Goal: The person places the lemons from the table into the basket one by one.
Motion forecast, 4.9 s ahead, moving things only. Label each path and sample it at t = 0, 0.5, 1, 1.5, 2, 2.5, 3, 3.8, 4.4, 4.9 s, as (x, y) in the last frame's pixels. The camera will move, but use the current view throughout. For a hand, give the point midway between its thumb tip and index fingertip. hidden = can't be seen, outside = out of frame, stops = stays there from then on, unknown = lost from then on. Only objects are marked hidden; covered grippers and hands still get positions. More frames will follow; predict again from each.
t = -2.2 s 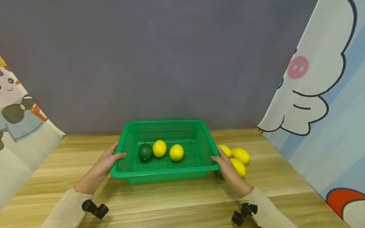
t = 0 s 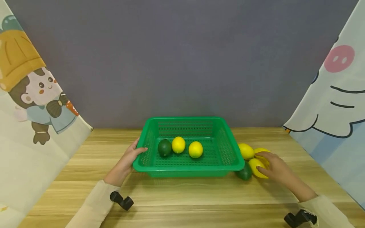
yellow lemon: (259, 168) (258, 167) (260, 167) (259, 156) (247, 143) (229, 139) (218, 144) (212, 158) (210, 159) (211, 161)
right hand: (259, 164) (258, 167) (260, 167) (261, 155) (247, 142) (229, 138) (217, 141) (210, 157) stops

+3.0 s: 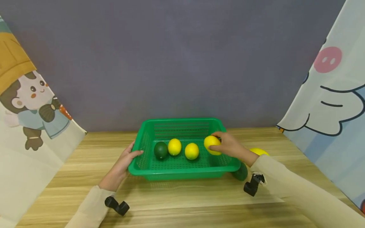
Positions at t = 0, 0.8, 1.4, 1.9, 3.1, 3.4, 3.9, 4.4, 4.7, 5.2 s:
yellow lemon: (213, 145) (208, 159) (206, 160) stops
right hand: (212, 142) (206, 158) (205, 161) (206, 158) (245, 136) (255, 137) (258, 146) (255, 152) (256, 155) (257, 156)

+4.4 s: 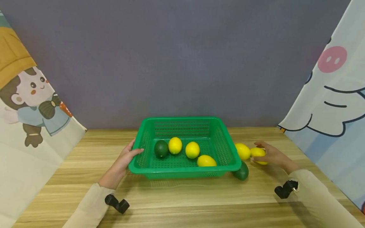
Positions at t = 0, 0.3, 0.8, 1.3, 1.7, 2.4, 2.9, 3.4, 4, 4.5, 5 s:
yellow lemon: (260, 155) (259, 155) (260, 155) (261, 150) (261, 144) (253, 138) (247, 134) (240, 130) (223, 134) (211, 141) (205, 145)
right hand: (256, 152) (257, 155) (258, 156) (261, 151) (260, 145) (251, 139) (246, 135) (238, 131) (220, 136) (209, 143) (204, 146)

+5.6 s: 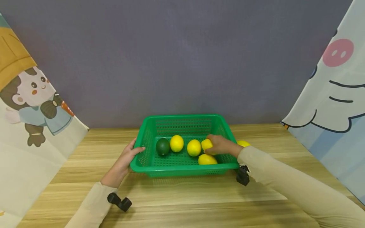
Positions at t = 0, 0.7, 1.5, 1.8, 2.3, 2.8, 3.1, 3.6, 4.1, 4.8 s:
yellow lemon: (208, 146) (209, 150) (210, 155) stops
yellow lemon: (243, 146) (243, 146) (243, 146) (243, 146) (243, 146) (243, 146) (245, 149) (244, 148) (245, 147) (244, 131)
right hand: (207, 146) (207, 149) (206, 150) (208, 140) (233, 127) (245, 134) (241, 142) (240, 146) (242, 144) (241, 128)

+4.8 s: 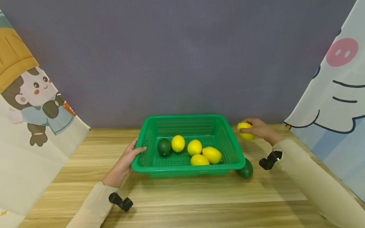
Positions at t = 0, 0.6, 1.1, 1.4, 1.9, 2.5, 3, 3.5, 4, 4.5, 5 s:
yellow lemon: (246, 131) (233, 121) (216, 120) (209, 124) (208, 135) (209, 138) (210, 141) stops
right hand: (242, 128) (228, 118) (211, 118) (205, 122) (204, 131) (204, 136) (205, 141) (205, 140) (209, 120) (223, 114) (231, 121)

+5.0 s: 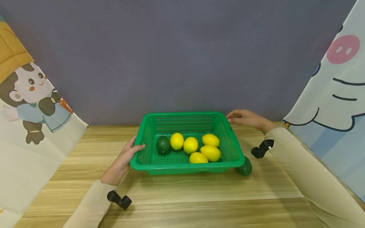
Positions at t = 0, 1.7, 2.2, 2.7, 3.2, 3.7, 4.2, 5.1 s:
dark green lemon: (245, 167) (245, 167) (246, 162) (247, 158) (251, 144) (244, 132) (219, 128) (198, 128)

